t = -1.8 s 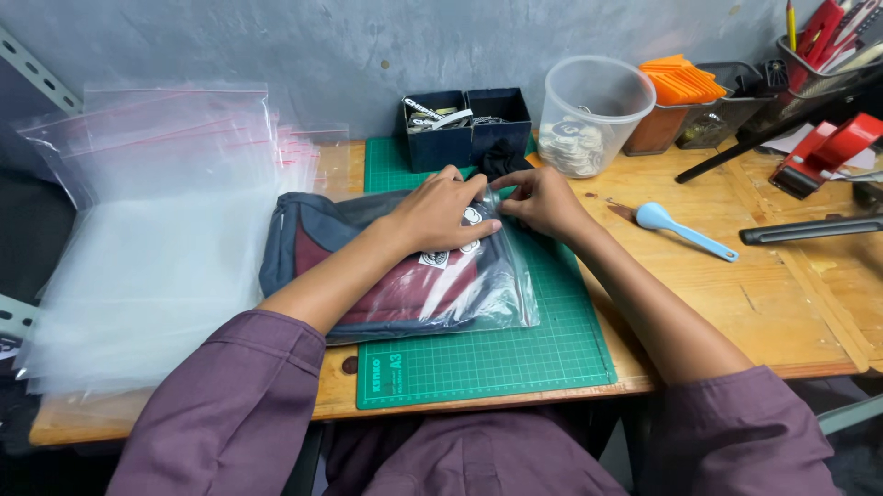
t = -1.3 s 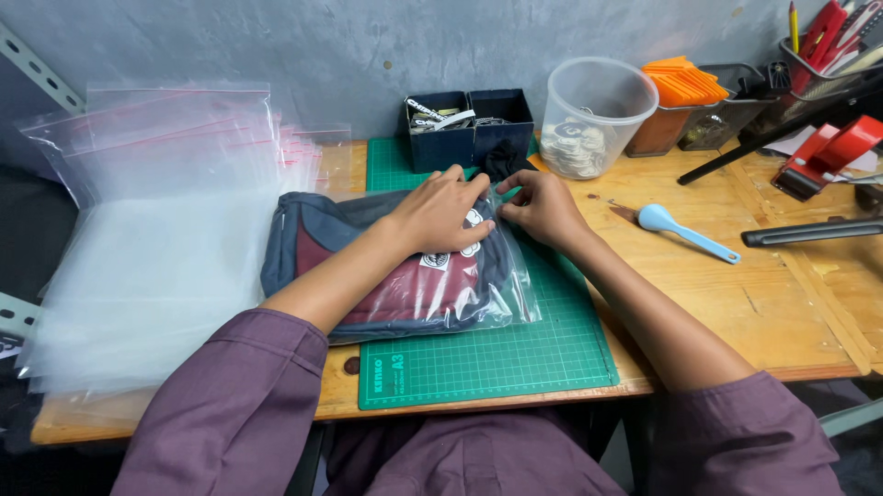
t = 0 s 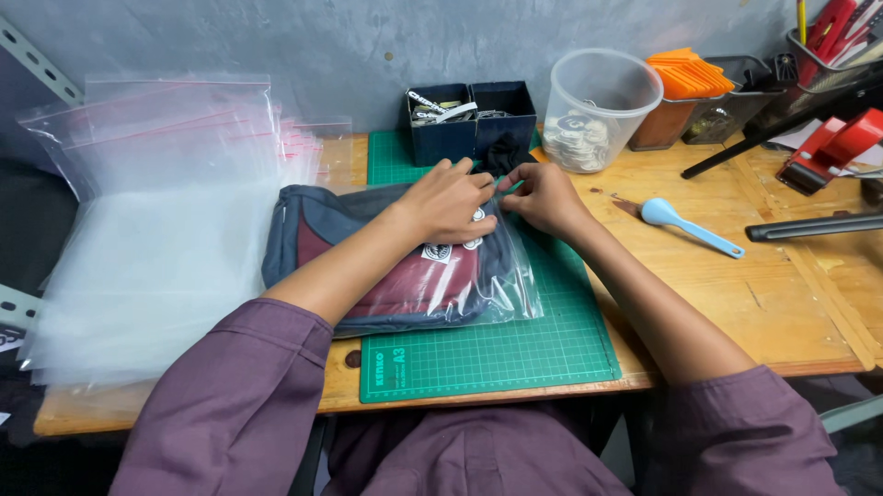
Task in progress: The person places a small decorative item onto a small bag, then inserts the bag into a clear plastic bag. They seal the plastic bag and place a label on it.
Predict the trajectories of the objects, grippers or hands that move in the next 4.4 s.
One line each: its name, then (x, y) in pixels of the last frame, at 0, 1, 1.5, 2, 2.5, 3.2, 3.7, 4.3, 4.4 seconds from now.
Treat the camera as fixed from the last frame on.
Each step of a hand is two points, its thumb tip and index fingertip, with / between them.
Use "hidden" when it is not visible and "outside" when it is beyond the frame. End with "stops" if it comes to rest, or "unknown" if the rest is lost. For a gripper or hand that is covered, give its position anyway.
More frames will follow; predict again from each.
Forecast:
left hand: (496, 219)/(485, 198) (498, 199)/(484, 192) (492, 197)/(492, 186) (493, 194)/(495, 190) (494, 179)/(496, 184) (496, 183)/(499, 187) (496, 179)/(502, 179) (503, 174)/(505, 176) (504, 173)/(505, 175)
right hand: (504, 203)/(502, 190) (502, 208)/(507, 209) (501, 206)/(506, 214) (499, 213)/(503, 214) (507, 213)/(506, 212) (501, 200)/(504, 207) (500, 188)/(502, 196) (510, 204)/(517, 216) (509, 206)/(517, 217)

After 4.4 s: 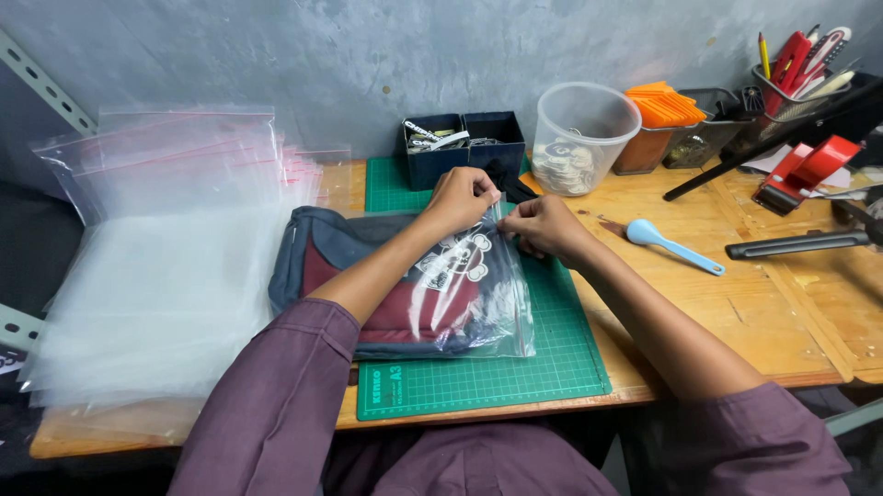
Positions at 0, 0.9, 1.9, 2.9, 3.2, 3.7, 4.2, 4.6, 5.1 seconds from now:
left hand: (494, 195)/(496, 197) (499, 232)/(503, 217) (495, 232)/(501, 208) (502, 223)/(503, 216) (500, 213)/(502, 215) (508, 214)/(508, 213) (506, 194)/(505, 194) (504, 177)/(503, 185) (506, 174)/(508, 182)
right hand: (500, 226)/(508, 236) (501, 223)/(502, 231) (502, 245)/(500, 244) (499, 227)/(501, 239) (499, 228)/(506, 242) (498, 236)/(506, 244) (503, 243)/(510, 252) (513, 254)/(521, 264) (532, 291)/(538, 297)

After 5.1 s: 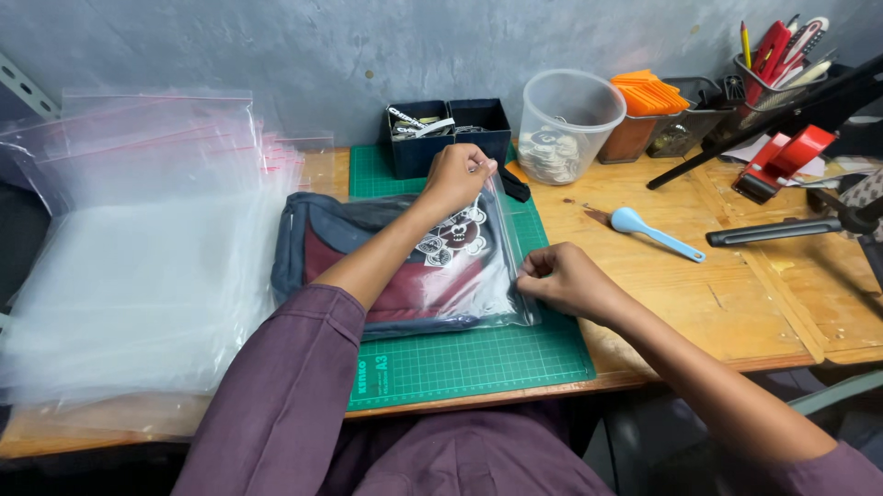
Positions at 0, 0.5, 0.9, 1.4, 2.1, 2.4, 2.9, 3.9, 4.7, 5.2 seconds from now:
left hand: (493, 165)/(494, 173) (480, 161)/(479, 167) (528, 236)/(525, 226) (519, 288)/(511, 305) (531, 302)/(535, 307) (542, 319)/(539, 331) (528, 291)/(525, 305) (526, 338)/(517, 344) (509, 318)/(507, 324) (513, 321)/(502, 333)
right hand: (518, 282)/(525, 288) (530, 307)/(534, 318) (526, 308)/(536, 319) (526, 298)/(536, 315) (528, 290)/(539, 302) (528, 278)/(536, 288) (521, 272)/(527, 280) (527, 266)/(528, 282) (518, 302)/(531, 318) (515, 304)/(536, 317)

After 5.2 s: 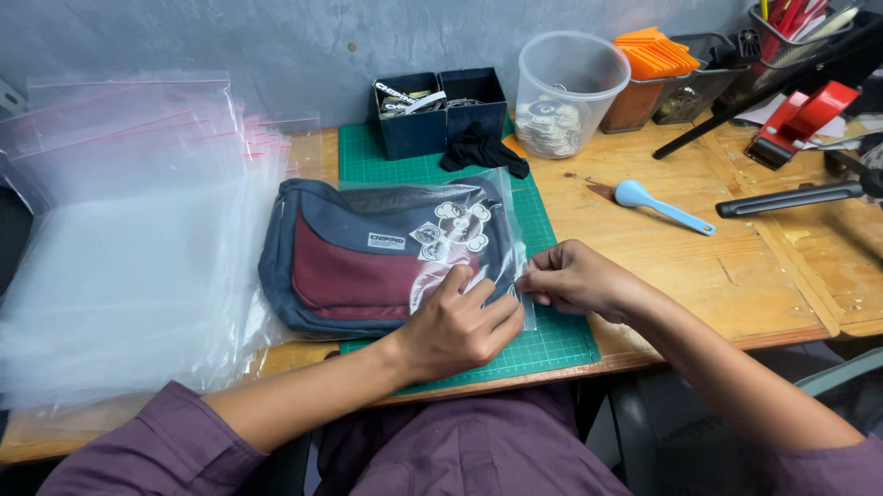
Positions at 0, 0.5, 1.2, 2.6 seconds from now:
left hand: (515, 307)/(504, 319) (512, 294)/(511, 297) (516, 295)/(509, 302) (521, 296)/(506, 307)
right hand: (517, 286)/(539, 298) (517, 277)/(534, 293) (517, 279)/(541, 296) (525, 270)/(539, 288)

